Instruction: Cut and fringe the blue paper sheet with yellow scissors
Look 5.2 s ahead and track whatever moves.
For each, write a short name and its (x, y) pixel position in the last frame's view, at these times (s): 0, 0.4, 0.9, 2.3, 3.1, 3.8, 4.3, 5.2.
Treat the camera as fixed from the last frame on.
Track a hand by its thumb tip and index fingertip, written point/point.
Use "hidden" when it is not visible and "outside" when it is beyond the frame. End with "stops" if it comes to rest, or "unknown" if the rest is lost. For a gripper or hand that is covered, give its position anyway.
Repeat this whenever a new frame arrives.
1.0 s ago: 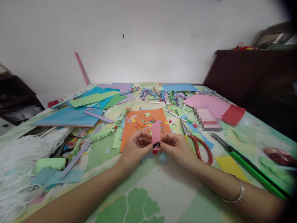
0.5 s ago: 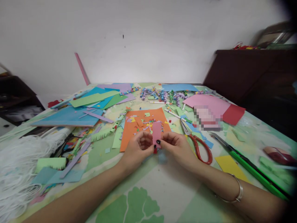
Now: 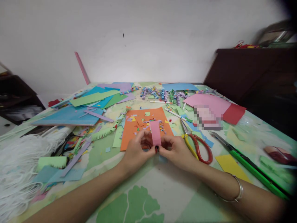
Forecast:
scissors with yellow and red handles: (193, 138) (193, 138) (193, 138) (206, 107) (174, 144) (168, 150) stops
small pink paper piece: (155, 134) (156, 137) (157, 135) (143, 120) (140, 124) (145, 123) stops
left hand: (157, 147)/(154, 140) (155, 146)/(154, 138) (158, 148)/(159, 140) (146, 128)/(145, 131) (141, 125)/(143, 129) (144, 128)/(145, 133) stops
right hand: (158, 148)/(156, 150) (160, 146)/(160, 152) (162, 146)/(159, 152) (207, 103)/(193, 104) (169, 155)/(172, 148) (160, 165)/(167, 154) (160, 163)/(165, 154) (158, 162)/(165, 155)

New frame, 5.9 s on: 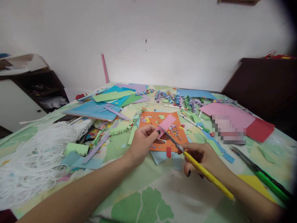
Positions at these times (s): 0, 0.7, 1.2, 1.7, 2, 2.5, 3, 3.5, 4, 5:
small pink paper piece: (164, 126) (162, 131) (164, 132) (164, 133) (162, 133) (162, 135) (162, 135) (162, 134) (161, 133) (164, 132)
left hand: (164, 130)/(162, 135) (165, 130)/(164, 134) (167, 133)/(167, 134) (168, 136)/(163, 133) (169, 136)/(164, 134) (170, 139)/(167, 136) (170, 139)/(166, 136) (169, 138)/(166, 134) (167, 136)/(164, 133) (166, 133)/(164, 130)
right hand: (177, 165)/(180, 164) (178, 159)/(178, 152) (178, 158)/(179, 150) (176, 157)/(181, 145) (174, 160)/(180, 142) (174, 159)/(179, 143) (174, 158)/(179, 143) (177, 156)/(180, 146) (178, 156)/(181, 147) (176, 156)/(182, 147)

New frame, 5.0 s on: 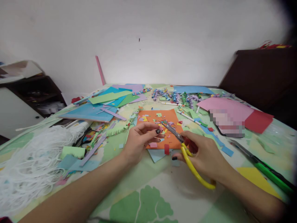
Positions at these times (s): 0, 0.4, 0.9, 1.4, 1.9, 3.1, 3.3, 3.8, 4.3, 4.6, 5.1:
left hand: (161, 130)/(159, 127) (165, 135)/(160, 129) (165, 136)/(160, 130) (163, 134)/(159, 128) (163, 134)/(158, 127) (162, 136)/(159, 129) (161, 136)/(158, 129) (163, 137)/(157, 126) (161, 136)/(155, 125) (160, 134)/(154, 122) (160, 131)/(152, 121)

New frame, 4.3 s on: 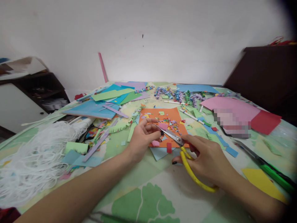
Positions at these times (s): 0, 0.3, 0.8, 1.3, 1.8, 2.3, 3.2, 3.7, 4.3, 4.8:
scissors with yellow and red handles: (184, 149) (184, 149) (184, 149) (184, 150) (185, 150) (184, 150) (185, 150) (185, 150) (186, 147) (197, 139)
small pink paper piece: (162, 127) (162, 126) (162, 128) (162, 127) (160, 126) (161, 127) (160, 127) (158, 126) (156, 127) (163, 130)
left hand: (164, 134)/(158, 123) (163, 132)/(157, 121) (163, 129)/(155, 119) (164, 129)/(156, 120) (166, 132)/(160, 125) (166, 134)/(160, 125) (160, 129)/(155, 121) (158, 127)/(152, 119) (155, 124)/(151, 117) (165, 132)/(159, 127)
right hand: (174, 153)/(179, 142) (173, 154)/(179, 141) (174, 154)/(180, 142) (174, 155)/(179, 141) (174, 155)/(178, 144) (175, 156)/(178, 146) (174, 154)/(180, 146) (173, 155)/(180, 145) (178, 149)/(183, 141) (199, 139)/(199, 137)

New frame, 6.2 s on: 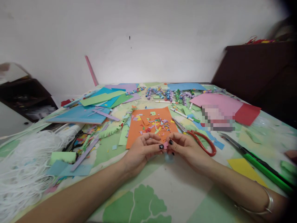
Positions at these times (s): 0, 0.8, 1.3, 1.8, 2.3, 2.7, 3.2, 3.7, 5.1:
small pink paper piece: (166, 146) (164, 146) (164, 146) (166, 142) (168, 137) (168, 136) (172, 122) (155, 114) (149, 125)
green paper strip with flower decorations: (127, 116) (127, 116) (127, 116) (127, 116) (127, 116) (127, 115) (149, 109) (154, 109) (148, 123)
left hand: (165, 146)/(160, 140) (165, 145)/(159, 140) (166, 147)/(161, 141) (156, 138)/(154, 134) (129, 123)/(123, 118) (125, 121)/(121, 119) (146, 123)/(141, 121) (157, 132)/(146, 127) (154, 132)/(153, 125)
right hand: (167, 142)/(168, 147) (164, 144)/(168, 147) (166, 146)/(167, 147) (168, 143)/(168, 144) (171, 138)/(172, 138) (172, 137)/(172, 136) (175, 124)/(176, 125) (158, 110)/(157, 114) (153, 127)/(157, 129)

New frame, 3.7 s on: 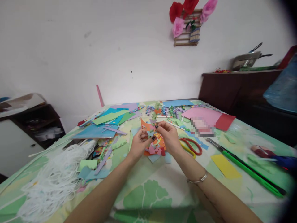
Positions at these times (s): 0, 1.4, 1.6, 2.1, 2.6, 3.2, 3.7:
small pink paper piece: (155, 126) (152, 133) (153, 132) (158, 128) (158, 128) (166, 123) (166, 122)
green paper strip with flower decorations: (154, 123) (153, 132) (154, 132) (157, 137) (158, 137) (156, 138) (161, 140)
left hand: (157, 137)/(150, 135) (156, 137)/(154, 134) (156, 138)/(154, 133) (158, 140)/(156, 134) (159, 143)/(158, 137) (159, 143)/(156, 138) (162, 148)/(158, 144)
right hand: (157, 123)/(157, 126) (155, 134)/(157, 135) (157, 132)/(158, 133) (160, 126)/(162, 128) (160, 127)/(162, 129) (168, 122)/(170, 123) (168, 122)/(170, 123)

